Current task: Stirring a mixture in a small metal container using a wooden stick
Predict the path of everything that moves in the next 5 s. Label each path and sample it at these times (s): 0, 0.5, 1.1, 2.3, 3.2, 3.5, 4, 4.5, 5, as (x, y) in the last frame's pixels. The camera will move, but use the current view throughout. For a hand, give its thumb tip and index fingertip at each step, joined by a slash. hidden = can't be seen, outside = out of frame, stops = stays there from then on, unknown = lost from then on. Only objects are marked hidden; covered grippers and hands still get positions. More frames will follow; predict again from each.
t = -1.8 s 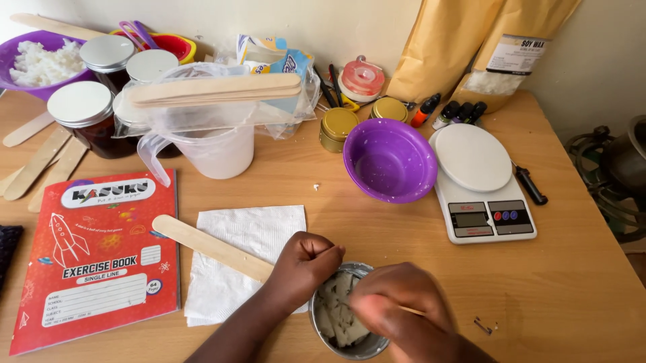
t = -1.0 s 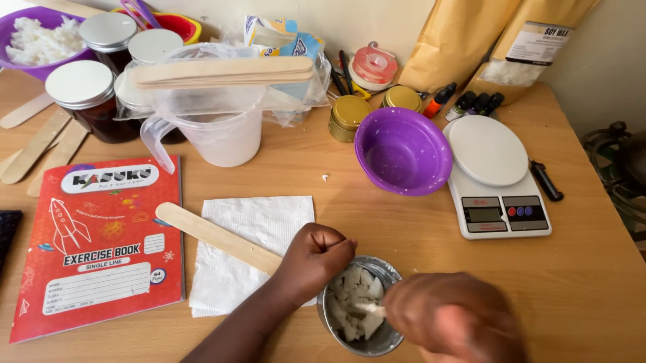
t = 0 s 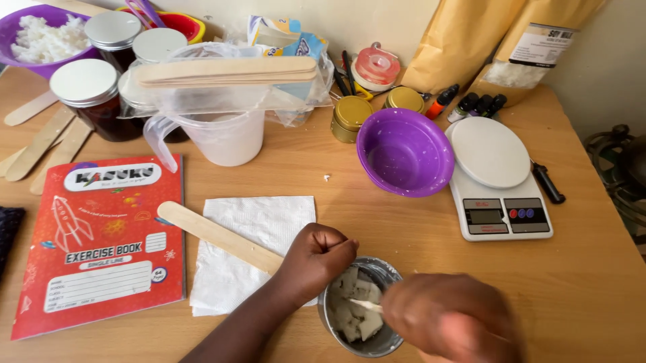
wooden stirring stick: (378, 308) (407, 296) (427, 303) (433, 320) (382, 322) (387, 309) (447, 335) (422, 327) (414, 304)
right hand: (459, 330)/(453, 351) (501, 276)/(484, 314) (540, 319)/(520, 351) (409, 315)/(434, 351) (458, 334)/(447, 356) (431, 312)/(441, 347) (404, 297)/(434, 330) (440, 338)/(428, 353) (419, 291)/(431, 327)

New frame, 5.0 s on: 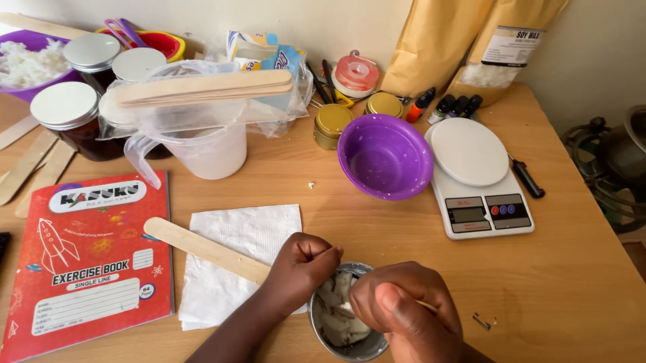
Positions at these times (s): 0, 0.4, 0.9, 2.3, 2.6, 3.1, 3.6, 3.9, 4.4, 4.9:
wooden stirring stick: (382, 306) (404, 311) (410, 322) (388, 298) (405, 320) (389, 329) (392, 328) (361, 336) (379, 333) (362, 332)
right hand: (383, 293)/(401, 327) (374, 299)/(394, 328) (386, 313)/(381, 325) (476, 335)/(493, 337) (367, 319)/(402, 335) (376, 331)/(396, 335) (391, 324)/(406, 353) (381, 256)/(406, 308) (348, 296)/(385, 351) (383, 268)/(412, 316)

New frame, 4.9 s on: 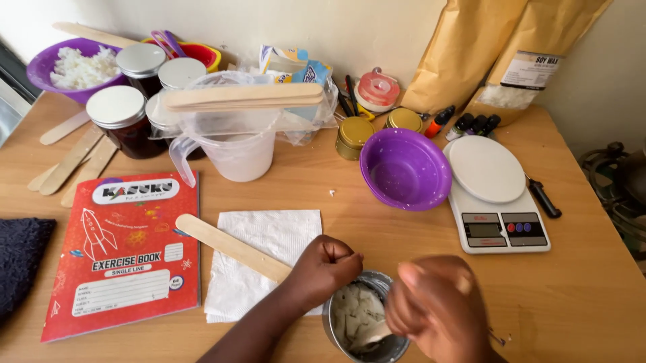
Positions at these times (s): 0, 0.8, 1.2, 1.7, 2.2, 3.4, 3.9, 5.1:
wooden stirring stick: (388, 328) (391, 336) (399, 319) (434, 327) (436, 333) (422, 325) (398, 321) (419, 331)
right hand: (409, 269)/(435, 316) (371, 320)/(369, 326) (387, 290)/(410, 336) (438, 305)/(473, 347) (444, 309)/(468, 359) (424, 307)/(440, 347) (374, 301)/(408, 341) (398, 313)/(432, 343)

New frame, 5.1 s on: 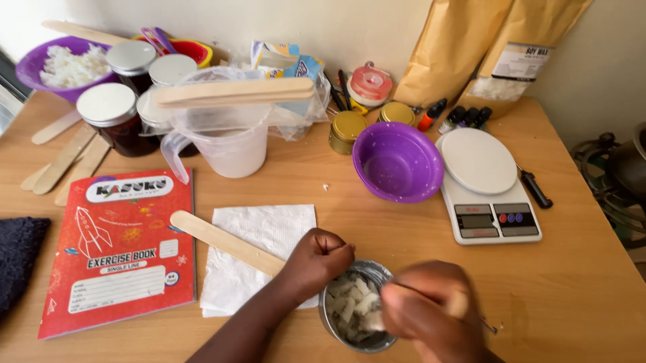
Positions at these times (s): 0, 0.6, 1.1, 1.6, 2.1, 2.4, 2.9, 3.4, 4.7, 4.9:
wooden stirring stick: (412, 313) (439, 313) (404, 335) (407, 308) (420, 302) (405, 306) (401, 318) (425, 323) (398, 299) (423, 319)
right hand: (392, 296)/(424, 323) (424, 299)/(446, 332) (366, 308)/(408, 336) (366, 285)/(409, 312) (420, 271)/(443, 316) (385, 277)/(412, 316) (379, 301)/(402, 334) (393, 300)/(415, 338) (361, 270)/(390, 310) (410, 297)/(421, 329)

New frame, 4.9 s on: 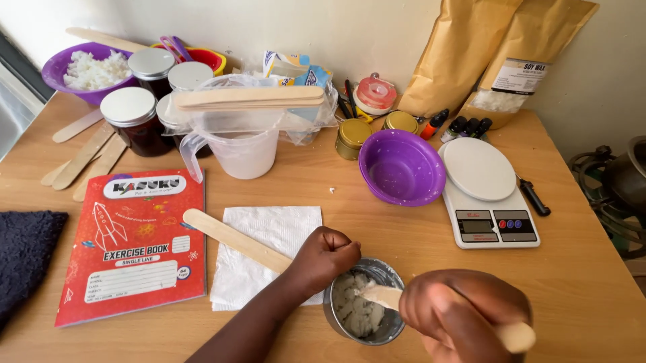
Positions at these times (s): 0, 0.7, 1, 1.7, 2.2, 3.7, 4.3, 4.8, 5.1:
wooden stirring stick: (434, 311) (405, 289) (406, 290) (403, 304) (425, 306) (428, 315) (407, 298) (426, 304) (400, 303)
right hand: (421, 289)/(432, 320) (382, 258)/(405, 299) (364, 264)/(386, 306) (361, 285)/(390, 322) (403, 270)/(427, 312) (400, 292)/(426, 324) (366, 274)/(395, 311) (412, 274)/(429, 313) (373, 278)/(403, 314)

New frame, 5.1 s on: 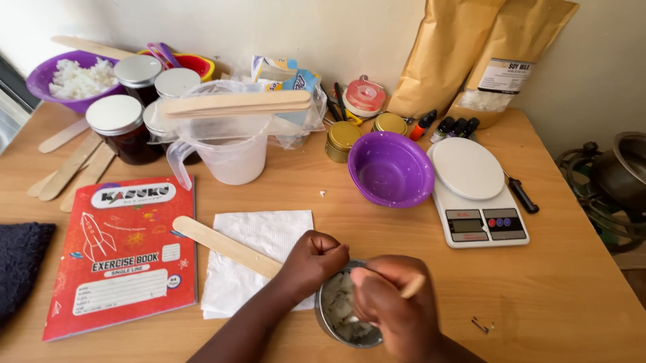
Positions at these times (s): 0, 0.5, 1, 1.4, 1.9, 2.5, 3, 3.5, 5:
wooden stirring stick: (386, 300) (415, 297) (395, 301) (385, 304) (386, 287) (390, 282) (396, 281) (409, 298) (405, 292)
right hand: (359, 276)/(389, 311) (408, 264)/(419, 308) (404, 257)/(405, 304) (370, 267)/(382, 302) (355, 267)/(375, 303) (365, 254)/(383, 292) (367, 255)/(392, 291) (389, 268)/(419, 298) (372, 287)/(394, 321)

